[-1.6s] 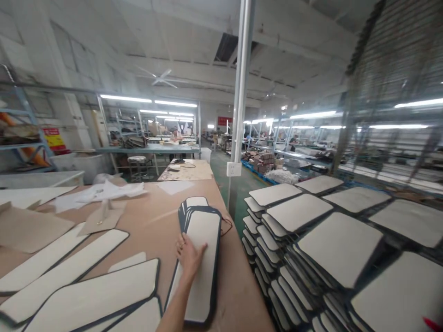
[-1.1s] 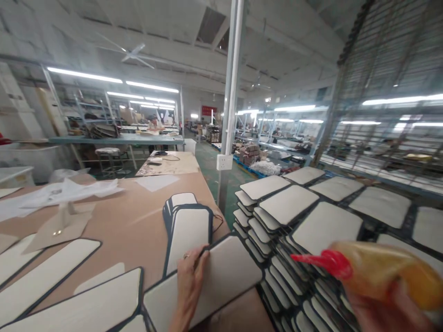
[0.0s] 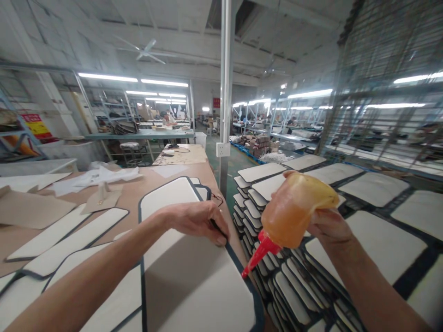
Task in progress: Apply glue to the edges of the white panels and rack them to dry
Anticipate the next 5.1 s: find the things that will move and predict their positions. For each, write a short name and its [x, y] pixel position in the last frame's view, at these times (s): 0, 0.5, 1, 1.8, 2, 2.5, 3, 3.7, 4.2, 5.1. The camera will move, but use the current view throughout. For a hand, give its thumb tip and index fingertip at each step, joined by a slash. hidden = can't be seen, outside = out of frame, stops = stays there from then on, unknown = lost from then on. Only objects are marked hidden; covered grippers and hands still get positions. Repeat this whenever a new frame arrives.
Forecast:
glue squeeze bottle with red nozzle: [293, 212] [295, 215] [301, 214] [298, 217] [294, 219] [291, 226] [293, 225] [299, 220] [288, 214] [270, 223]
white panel with dark border: [190, 272] [181, 280] [171, 268] [168, 259] [165, 259] [162, 253] [167, 247] [185, 239] [187, 241] [178, 249]
left hand: [229, 245]/[226, 255] [226, 248]/[221, 257] [207, 229]/[198, 232] [199, 214]/[188, 220] [198, 213]/[188, 220] [192, 210]/[185, 217] [187, 205]/[181, 211] [189, 204]/[185, 212] [191, 207]/[187, 215] [196, 200]/[189, 207]
right hand: [309, 213]/[289, 175] [309, 216]/[290, 177] [308, 217]/[302, 185] [302, 221]/[309, 189] [299, 223]/[304, 190] [296, 230]/[297, 197] [297, 228]/[304, 198] [299, 220]/[321, 203] [288, 214]/[304, 198] [272, 225]/[283, 202]

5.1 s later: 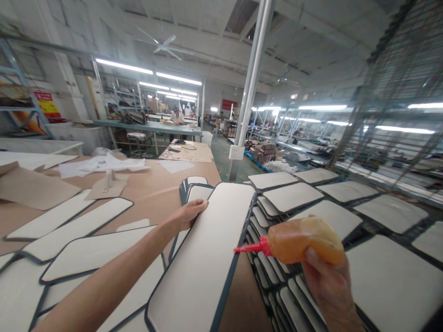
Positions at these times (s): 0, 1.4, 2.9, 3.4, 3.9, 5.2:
glue squeeze bottle with red nozzle: [301, 240] [289, 263] [294, 253] [247, 251] [246, 252] [291, 209]
white panel with dark border: [204, 256] [203, 234] hidden hidden [218, 236] [170, 265]
left hand: [215, 202]/[206, 208] [202, 192]/[199, 195] unknown
right hand: [306, 243]/[316, 218] [295, 272]/[297, 232] [301, 258]/[294, 247] [259, 249]/[250, 244] [253, 249]/[250, 243] [298, 212]/[303, 189]

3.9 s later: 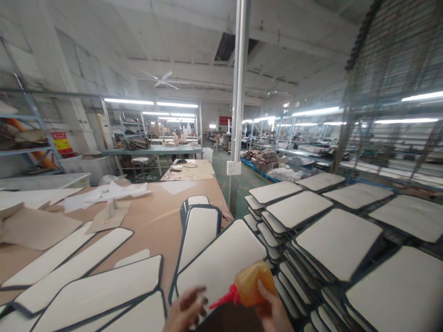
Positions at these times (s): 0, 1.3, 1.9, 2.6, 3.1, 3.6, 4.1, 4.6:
glue squeeze bottle with red nozzle: [252, 284] [289, 232] [296, 248] [304, 272] [311, 275] [308, 263] [297, 251] [286, 256]
white panel with dark border: [220, 266] [158, 316] [155, 322] [151, 313] [160, 300] [190, 282] [201, 277] [196, 282]
left hand: [204, 277]/[203, 266] [174, 268]/[193, 255] [172, 266]/[189, 256] [171, 257]/[189, 248] [173, 248]/[186, 235] [190, 245]/[196, 231] [195, 241]/[200, 231] [193, 236]/[193, 229]
right hand: [259, 281]/[256, 272] [296, 237]/[300, 207] [303, 253]/[304, 214] [309, 278]/[306, 230] [313, 281]/[322, 239] [308, 267]/[330, 243] [299, 255]/[315, 231] [290, 260]/[299, 234]

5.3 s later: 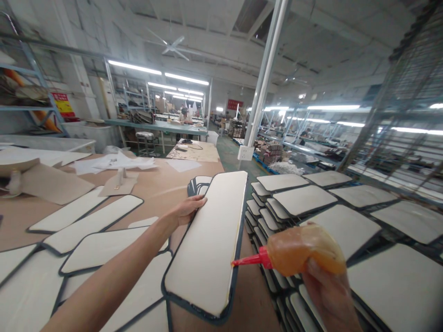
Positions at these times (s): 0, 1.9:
white panel with dark border: [211, 240] [230, 231]
left hand: [211, 200]/[211, 197] [230, 210]/[231, 192]

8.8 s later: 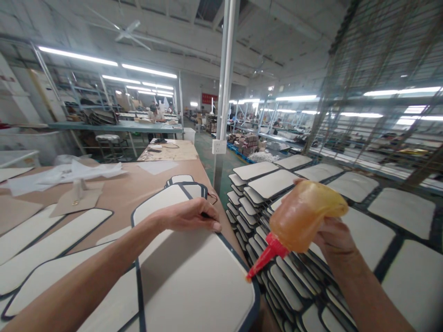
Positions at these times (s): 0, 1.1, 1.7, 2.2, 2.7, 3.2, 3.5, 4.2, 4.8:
glue squeeze bottle with red nozzle: [303, 217] [304, 221] [298, 226] [299, 229] [307, 230] [303, 221] [294, 218] [288, 215] [282, 221]
white panel with dark border: [190, 272] [185, 265] [177, 262] [176, 256] [178, 253] [199, 247] [201, 247] [202, 248] [192, 251]
left hand: [223, 230]/[208, 236] [202, 210]/[187, 218] [197, 211]/[185, 221] [194, 208]/[185, 217] [189, 205]/[183, 216] [192, 214]/[189, 225] [193, 216]/[191, 227] [193, 215]/[193, 225] [193, 210]/[187, 221]
right hand: [314, 220]/[300, 187] [309, 223]/[312, 194] [302, 228]/[303, 199] [303, 231]/[304, 201] [308, 232]/[322, 209] [303, 222]/[320, 206] [297, 217]/[311, 203] [291, 215]/[300, 201] [284, 221]/[295, 201]

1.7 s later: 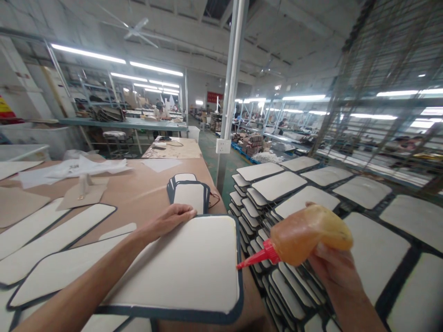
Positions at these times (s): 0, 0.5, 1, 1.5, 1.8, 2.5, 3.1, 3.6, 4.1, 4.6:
glue squeeze bottle with red nozzle: [307, 235] [307, 238] [316, 240] [311, 229] [302, 225] [295, 222] [288, 227] [288, 235] [295, 245] [306, 256]
white panel with dark border: [176, 267] [176, 260] [178, 256] [200, 251] [202, 252] [204, 253] [197, 256] [192, 261] [199, 242] [204, 227]
left hand: [199, 212]/[186, 222] [195, 209]/[186, 218] [191, 206]/[185, 216] [193, 215]/[191, 225] [194, 217]/[192, 228] [195, 216]/[194, 226] [195, 211]/[188, 222] [199, 206]/[193, 214] unknown
right hand: [312, 238]/[312, 206] [312, 241]/[313, 207] [318, 242]/[333, 217] [312, 230]/[330, 214] [306, 224]/[320, 209] [298, 222]/[308, 207] [291, 228]/[302, 207] [289, 238]/[299, 210] [297, 250]/[302, 216] [309, 261]/[311, 224]

